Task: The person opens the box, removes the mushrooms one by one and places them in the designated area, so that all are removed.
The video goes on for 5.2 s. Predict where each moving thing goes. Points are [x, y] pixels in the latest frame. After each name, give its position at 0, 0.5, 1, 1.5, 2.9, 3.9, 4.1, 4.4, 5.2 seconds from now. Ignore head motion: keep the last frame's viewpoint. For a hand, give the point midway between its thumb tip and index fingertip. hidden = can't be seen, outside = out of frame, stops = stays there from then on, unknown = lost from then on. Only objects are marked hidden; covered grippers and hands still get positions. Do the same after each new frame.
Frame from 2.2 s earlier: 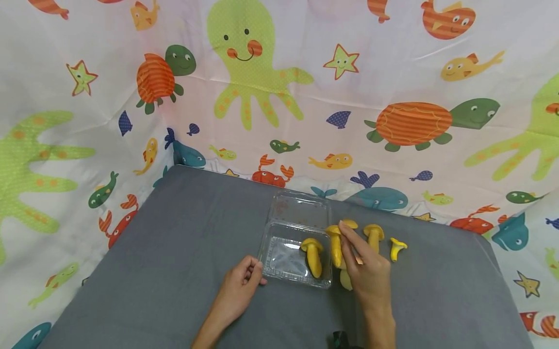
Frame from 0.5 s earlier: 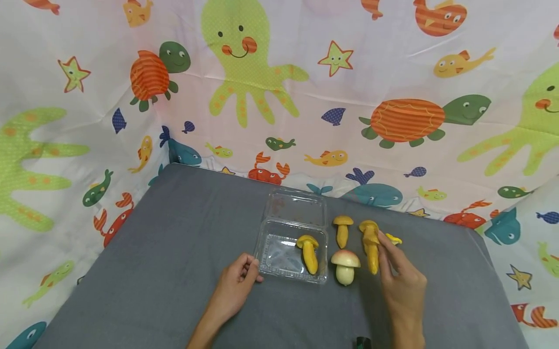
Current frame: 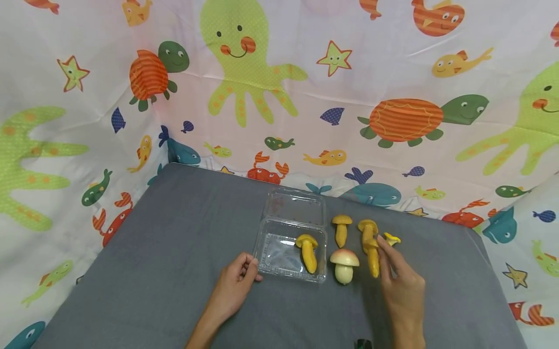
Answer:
yellow-brown toy mushroom: [373, 258] [378, 260] [377, 263] [371, 264] [364, 276] [364, 282] [361, 282] [361, 281] [359, 269]
right hand: [379, 244] [384, 248] [382, 251] [379, 253] [373, 257] [371, 263] [369, 263] [369, 263] [375, 258]

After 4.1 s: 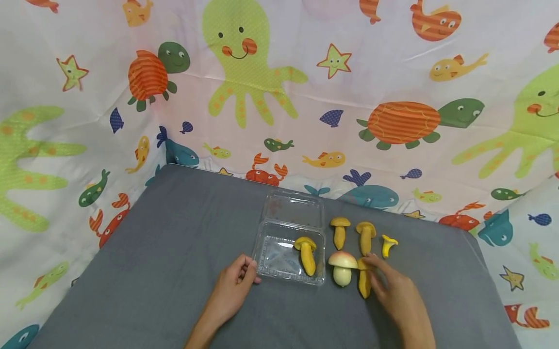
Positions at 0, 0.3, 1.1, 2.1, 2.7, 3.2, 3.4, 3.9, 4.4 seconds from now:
yellow-brown toy mushroom: [363, 278] [364, 277] [360, 267] stops
right hand: [368, 264] [368, 264] [373, 259] [364, 240] [352, 234] [330, 236] [324, 237] [314, 237] [309, 237]

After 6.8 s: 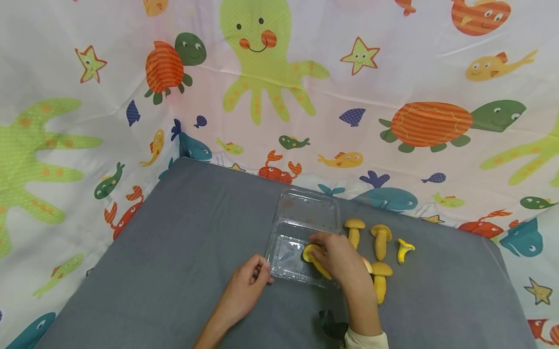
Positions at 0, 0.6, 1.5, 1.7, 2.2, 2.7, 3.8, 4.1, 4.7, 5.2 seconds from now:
yellow toy mushroom: [317, 261] [317, 262] [313, 264] [312, 263] [312, 259] [315, 259] [323, 254] [326, 254] [333, 253] [340, 254]
right hand: [311, 245] [309, 249] [309, 246] [308, 244] [311, 239] [315, 239] [326, 237] [329, 236] [337, 235] [345, 236]

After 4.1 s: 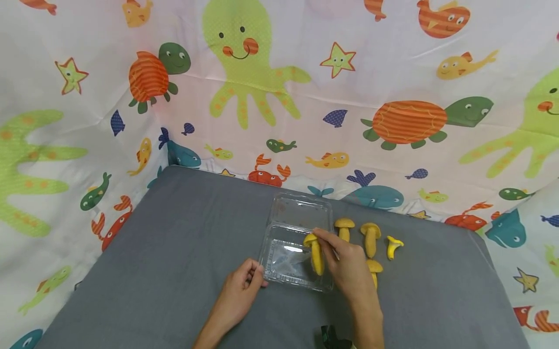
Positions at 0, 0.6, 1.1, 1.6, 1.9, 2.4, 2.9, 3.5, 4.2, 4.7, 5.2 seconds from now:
yellow toy mushroom: [315, 253] [321, 252] [329, 252] [339, 253] [346, 253] [357, 254] [371, 257] [388, 262] [396, 269] [397, 275] [394, 277]
right hand: [318, 236] [325, 235] [334, 235] [346, 236] [351, 236] [364, 237] [380, 240] [397, 245] [405, 250] [405, 255] [401, 256]

